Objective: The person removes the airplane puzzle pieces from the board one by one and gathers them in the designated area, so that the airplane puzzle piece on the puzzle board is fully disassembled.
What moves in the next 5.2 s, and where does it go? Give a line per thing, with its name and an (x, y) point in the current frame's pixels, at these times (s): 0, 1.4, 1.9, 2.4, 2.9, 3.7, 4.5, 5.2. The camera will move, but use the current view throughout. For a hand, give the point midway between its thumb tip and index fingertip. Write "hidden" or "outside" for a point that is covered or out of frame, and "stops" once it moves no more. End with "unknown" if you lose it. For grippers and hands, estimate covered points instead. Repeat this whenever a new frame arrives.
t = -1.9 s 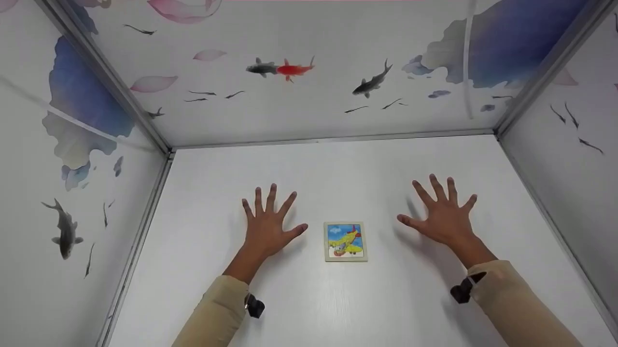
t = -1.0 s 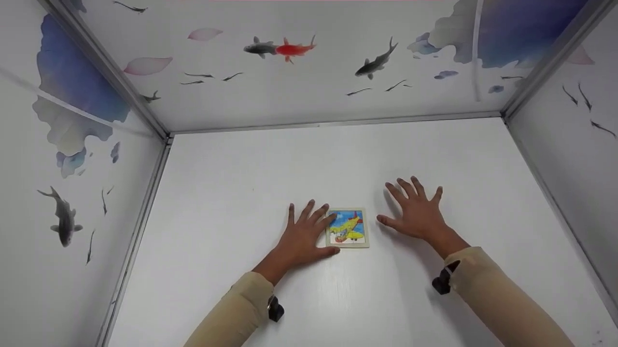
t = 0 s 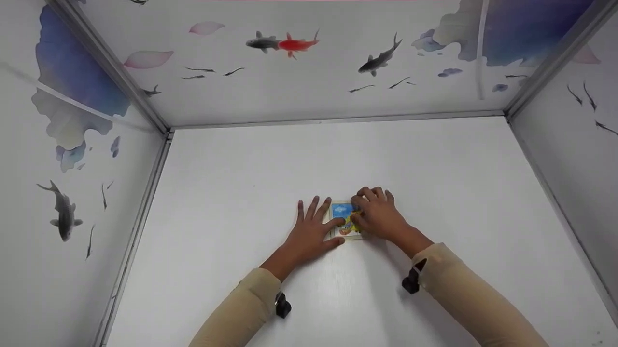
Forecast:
blue corner puzzle piece with cloud: (339, 209) (338, 210) (338, 211) (337, 210) (343, 207) (386, 199) (393, 198) (392, 198)
right hand: (355, 210) (345, 216) (345, 213) (342, 210) (348, 209) (391, 201) (399, 202) (400, 201)

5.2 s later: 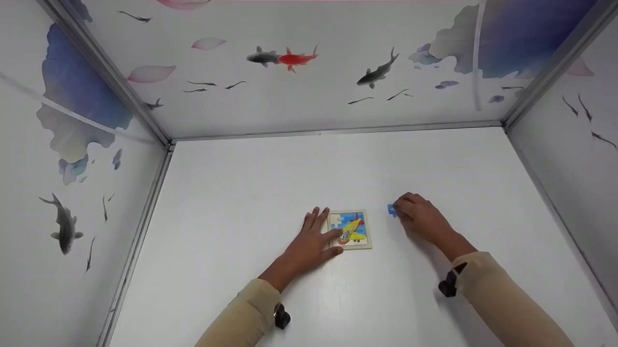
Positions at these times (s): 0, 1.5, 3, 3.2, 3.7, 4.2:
right hand: (400, 212) (350, 218) (351, 222) stops

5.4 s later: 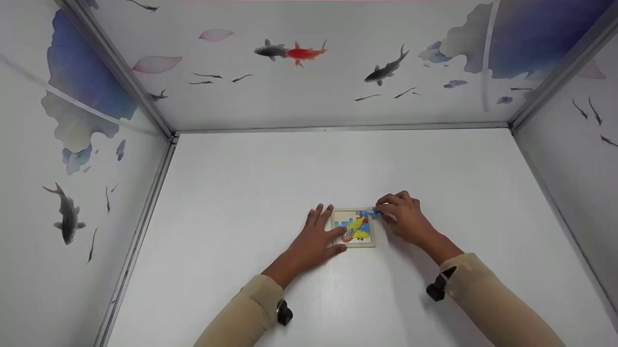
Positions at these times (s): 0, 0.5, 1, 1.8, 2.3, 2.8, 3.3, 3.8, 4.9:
blue sky edge puzzle piece: (374, 212) (403, 209) (415, 207) stops
right hand: (381, 215) (408, 211) (418, 208) (418, 207) (412, 205) (380, 212) (363, 219) stops

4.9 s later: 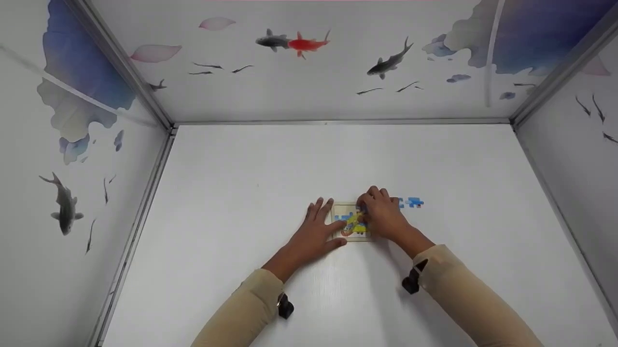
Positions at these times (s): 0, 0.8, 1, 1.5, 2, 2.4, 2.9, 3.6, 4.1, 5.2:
corner puzzle piece with red airplane tail: (362, 209) (363, 210) (365, 209) (378, 205) (417, 202) (432, 200) stops
right hand: (363, 212) (361, 214) (363, 214) (381, 212) (419, 206) (434, 203) (433, 204) (432, 205) (431, 205) (399, 204)

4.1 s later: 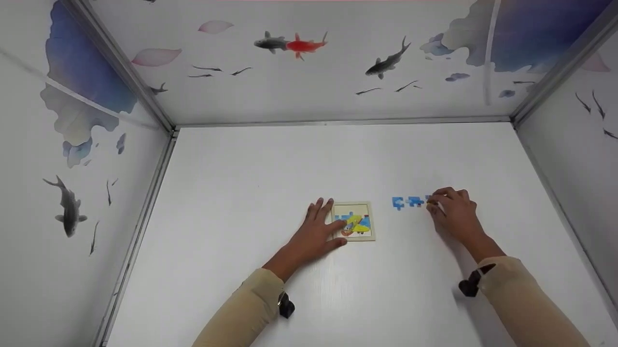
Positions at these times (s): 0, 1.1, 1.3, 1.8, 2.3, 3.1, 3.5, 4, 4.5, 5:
blue and yellow edge puzzle piece: (340, 218) (340, 218) (340, 218) (340, 218) (343, 220) (342, 219) (342, 219) (341, 218) (358, 217) (385, 218)
right hand: (431, 204) (399, 203) (381, 208) (350, 221) (343, 222) (344, 222) (344, 223) (342, 223) (362, 221) (391, 222)

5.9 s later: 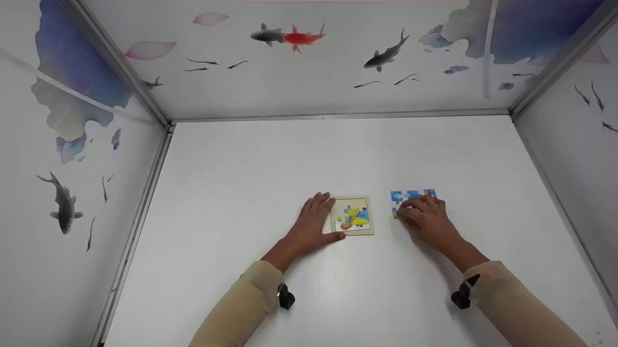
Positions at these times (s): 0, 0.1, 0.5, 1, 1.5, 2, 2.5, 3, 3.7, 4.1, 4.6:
right hand: (404, 217) (405, 217) (404, 218) (403, 218) (373, 217) (354, 215) stops

